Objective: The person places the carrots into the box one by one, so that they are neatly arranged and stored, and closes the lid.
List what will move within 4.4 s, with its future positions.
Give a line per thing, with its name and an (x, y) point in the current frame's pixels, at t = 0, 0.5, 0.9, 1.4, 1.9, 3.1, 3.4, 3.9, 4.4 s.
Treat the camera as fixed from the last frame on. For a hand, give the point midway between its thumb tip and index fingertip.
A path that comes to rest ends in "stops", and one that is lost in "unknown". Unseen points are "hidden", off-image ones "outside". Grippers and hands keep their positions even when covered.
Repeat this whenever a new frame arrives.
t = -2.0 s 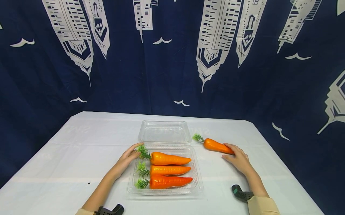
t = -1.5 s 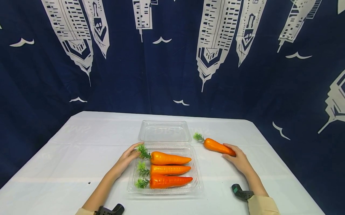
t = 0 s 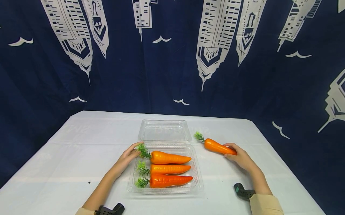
orange carrot with green top: (217, 147) (219, 146) (220, 143) (219, 140) (216, 136) (201, 139) (195, 142) (182, 150) (172, 158)
right hand: (227, 149) (229, 148) (230, 146) (229, 143) (227, 140) (214, 141) (208, 145) (195, 151) (185, 159)

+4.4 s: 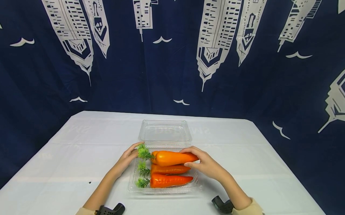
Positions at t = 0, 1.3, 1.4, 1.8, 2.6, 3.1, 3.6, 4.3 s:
orange carrot with green top: (172, 158) (167, 170) stops
right hand: (185, 159) (180, 170) (180, 171) (181, 171) (184, 165) (188, 154) (192, 148) (196, 145)

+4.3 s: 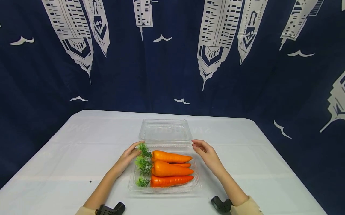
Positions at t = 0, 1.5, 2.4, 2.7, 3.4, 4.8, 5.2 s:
clear plastic clamshell box lid: (165, 130) (165, 130) (165, 130) (165, 129) (165, 127) (167, 118) (167, 122)
right hand: (196, 144) (195, 135) (192, 136) (193, 135) (193, 132) (196, 127) (199, 125)

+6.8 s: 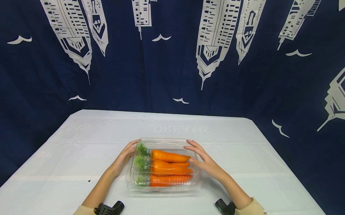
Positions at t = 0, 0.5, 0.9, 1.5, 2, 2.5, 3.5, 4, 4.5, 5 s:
left hand: (141, 143) (142, 145) (142, 146) (142, 150) (141, 152) (140, 153) (138, 161) (136, 170) (136, 180) (136, 180)
right hand: (190, 153) (190, 158) (192, 160) (197, 166) (199, 167) (201, 169) stops

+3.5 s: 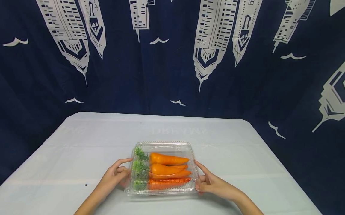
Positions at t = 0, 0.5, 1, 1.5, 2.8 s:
left hand: (136, 163) (133, 173) (134, 183) (134, 183) unknown

